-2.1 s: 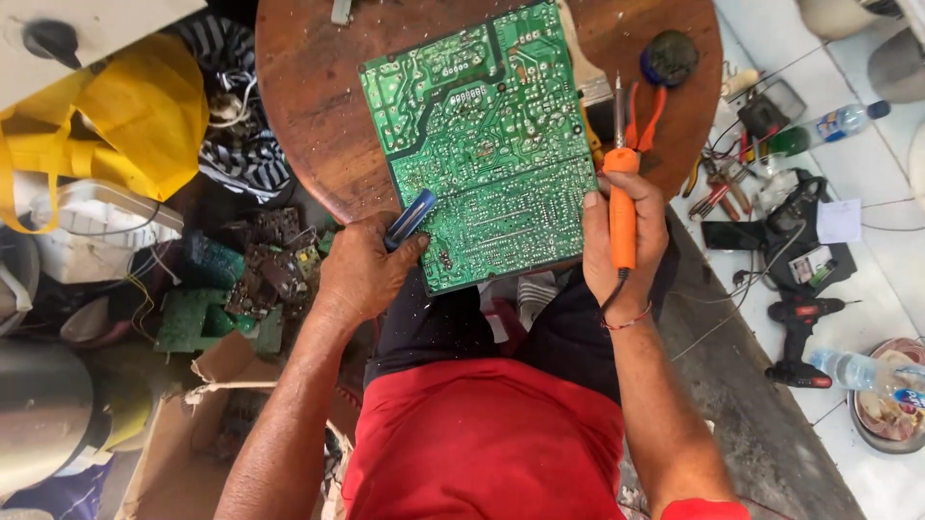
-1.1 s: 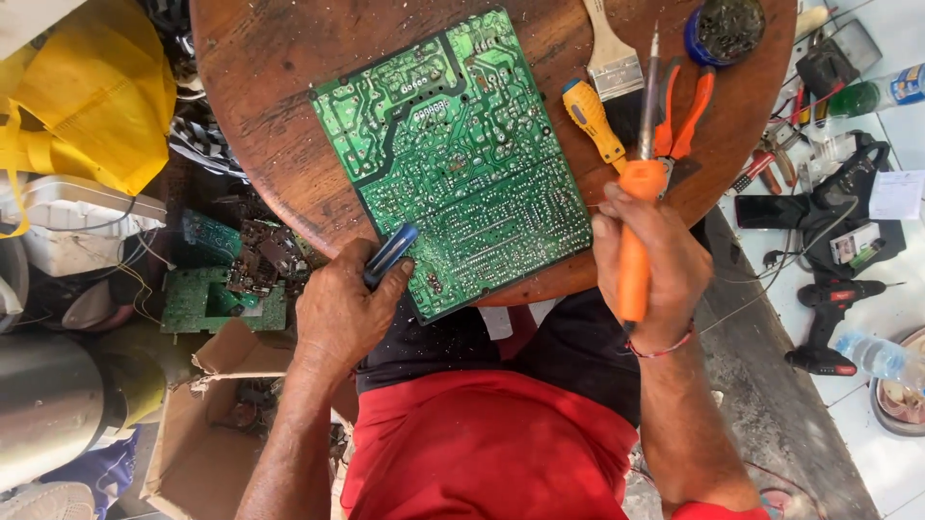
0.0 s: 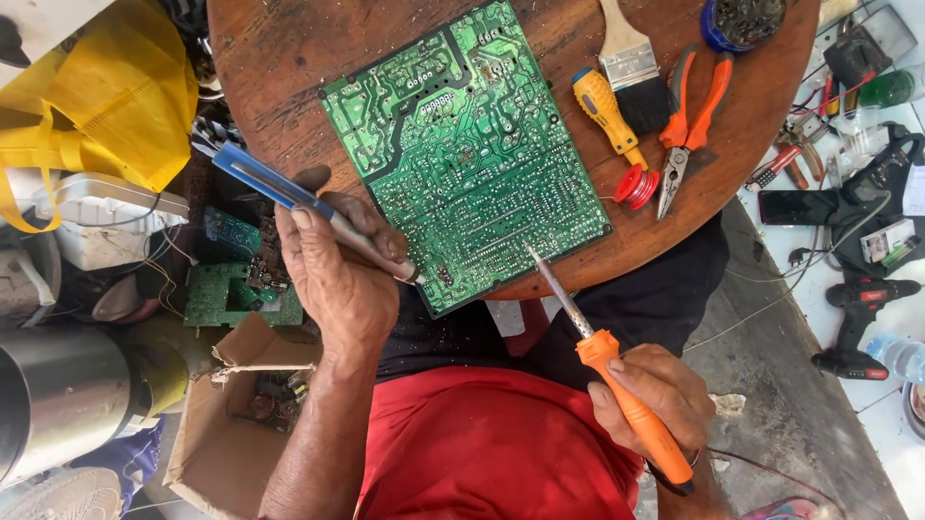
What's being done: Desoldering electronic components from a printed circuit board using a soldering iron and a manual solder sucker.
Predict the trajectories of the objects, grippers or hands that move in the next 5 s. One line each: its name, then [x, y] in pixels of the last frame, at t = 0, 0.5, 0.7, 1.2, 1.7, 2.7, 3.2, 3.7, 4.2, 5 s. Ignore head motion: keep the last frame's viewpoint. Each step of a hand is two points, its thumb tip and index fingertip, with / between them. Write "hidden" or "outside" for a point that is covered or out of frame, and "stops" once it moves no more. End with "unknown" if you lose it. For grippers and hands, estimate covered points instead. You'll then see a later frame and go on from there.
orange-handled soldering iron: [603, 355] [566, 358] [558, 358] [549, 353] [547, 351] [577, 328] [558, 345] [549, 354] stops
blue and silver solder sucker: [315, 211] [314, 229] [327, 214] [361, 214] [364, 212] [367, 215] [369, 218] stops
left hand: [304, 209]/[325, 179] [309, 231]/[339, 201] [328, 218]/[352, 188] [368, 221]/[380, 187] [371, 218]/[387, 189] [373, 219]/[387, 190] [374, 224]/[386, 193] [381, 224]/[389, 193] stops
right hand: [595, 382]/[616, 368] [562, 388]/[578, 362] [556, 381]/[570, 360] [544, 373]/[558, 356] [542, 373]/[557, 356] [587, 345]/[593, 327] [562, 364]/[573, 346] [545, 373]/[558, 357] [541, 372]/[552, 355] [549, 369]/[560, 352]

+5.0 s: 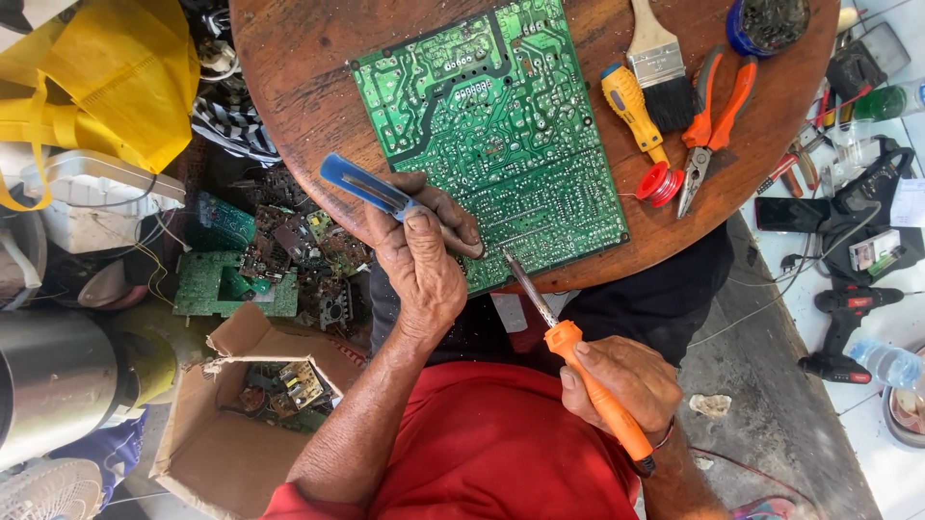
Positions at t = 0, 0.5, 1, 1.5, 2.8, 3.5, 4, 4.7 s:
orange-handled soldering iron: [568, 344] [568, 345] [565, 346] [575, 343] [613, 341] [807, 75] [605, 353] [571, 342]
left hand: [415, 214]/[423, 181] [416, 216]/[419, 178] [421, 216]/[425, 182] [433, 222]/[430, 181] [421, 211]/[421, 186] stops
right hand: [567, 363]/[581, 346] [564, 365]/[580, 348] [563, 364]/[575, 350] [578, 362]/[591, 346] [623, 363]/[635, 346] [800, 74]/[826, 68] [607, 380]/[624, 362] [570, 368]/[582, 350]

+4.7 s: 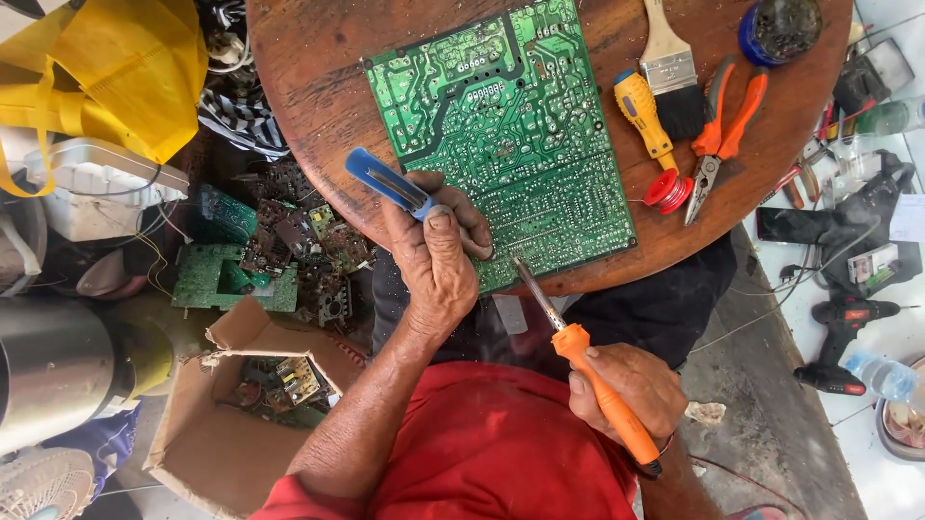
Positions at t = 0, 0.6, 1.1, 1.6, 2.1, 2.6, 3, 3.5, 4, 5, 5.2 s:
orange-handled soldering iron: [577, 348] [576, 349] [583, 348] [605, 348] [593, 342] [587, 340] [579, 347] [576, 348] [573, 346] stops
right hand: [575, 374]/[587, 356] [577, 377]/[590, 357] [586, 376]/[601, 357] [611, 372]/[623, 353] [599, 363]/[610, 345] [594, 364]/[606, 346] [581, 373]/[594, 354] [576, 372]/[591, 354] [573, 372]/[588, 353] stops

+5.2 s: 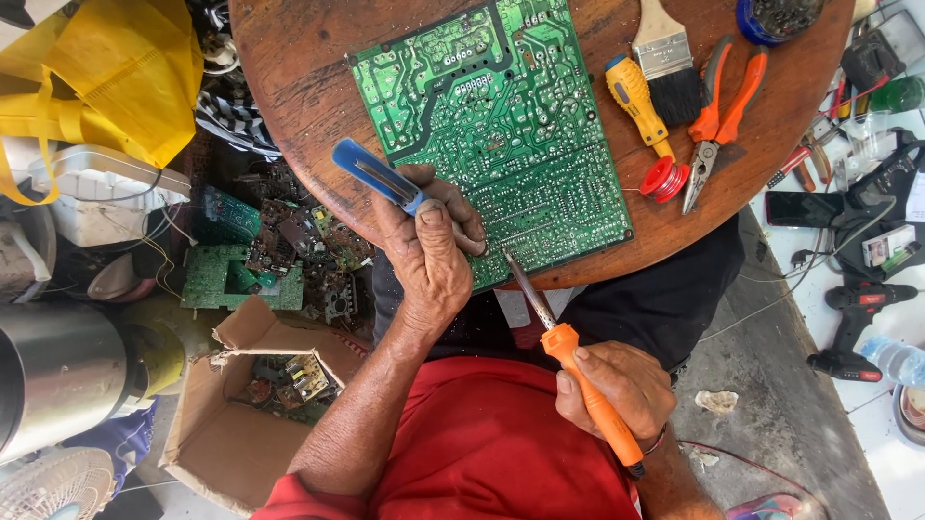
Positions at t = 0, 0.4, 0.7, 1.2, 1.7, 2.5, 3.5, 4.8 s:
blue and silver solder sucker: [409, 196] [411, 195] [411, 196] [410, 196] [410, 195] [419, 195] [419, 223] [419, 205]
left hand: [429, 210]/[429, 174] [431, 209]/[426, 168] [431, 212]/[428, 168] [428, 208]/[429, 174] [430, 208]/[428, 170] [442, 212]/[442, 175] [394, 235]/[449, 220] [389, 216]/[418, 178]

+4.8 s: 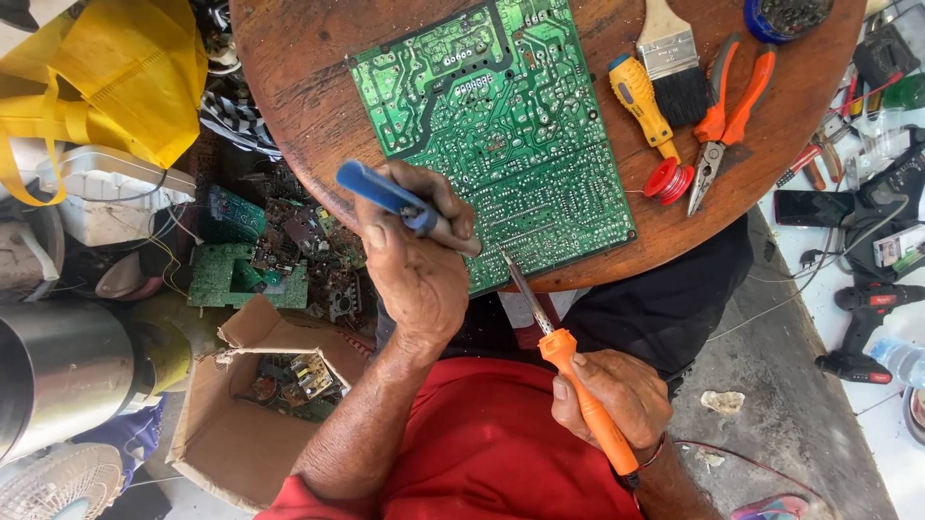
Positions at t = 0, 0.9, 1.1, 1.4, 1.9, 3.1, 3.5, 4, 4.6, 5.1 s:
orange-handled soldering iron: [562, 352] [584, 339] [582, 340] [581, 341] [657, 361] [592, 354] stops
blue and silver solder sucker: [412, 211] [438, 214] [437, 214] [436, 217] [391, 227] [274, 267] [278, 232] [320, 217] [324, 215] [321, 231]
left hand: [381, 224]/[411, 183] [461, 226]/[447, 184] [462, 228]/[446, 185] [461, 222]/[451, 190] [405, 249]/[398, 189] [257, 290]/[318, 277] [223, 246]/[288, 241] [226, 225]/[347, 232] [232, 210]/[309, 174] [343, 214]/[305, 188]
right hand: [557, 376]/[573, 358] [595, 359]/[601, 347] [594, 360]/[601, 347] [591, 360]/[597, 351] [669, 396]/[687, 371] [592, 387]/[611, 361] stops

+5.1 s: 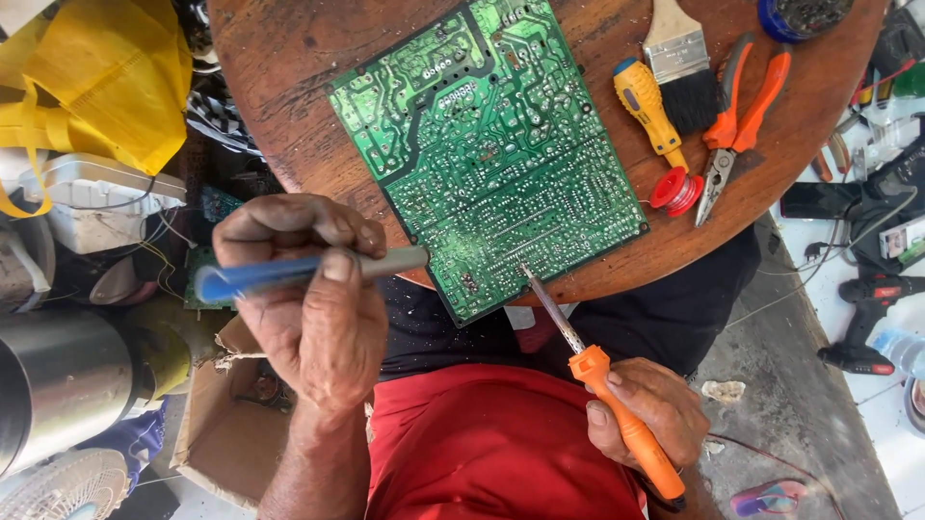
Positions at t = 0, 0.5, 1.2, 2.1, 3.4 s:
orange-handled soldering iron: [594, 373] [595, 372] [596, 372] [618, 342] [683, 351]
blue and silver solder sucker: [315, 273] [314, 258] [295, 288] [339, 280] [429, 362]
left hand: [338, 255]/[296, 227] [267, 239]/[252, 173] [228, 305]/[300, 287] [253, 250]/[308, 228] [331, 338]/[438, 348]
right hand: [597, 404]/[617, 381] [598, 404]/[620, 382] [600, 405]/[619, 382] [657, 360]/[611, 340] [563, 391]/[643, 380]

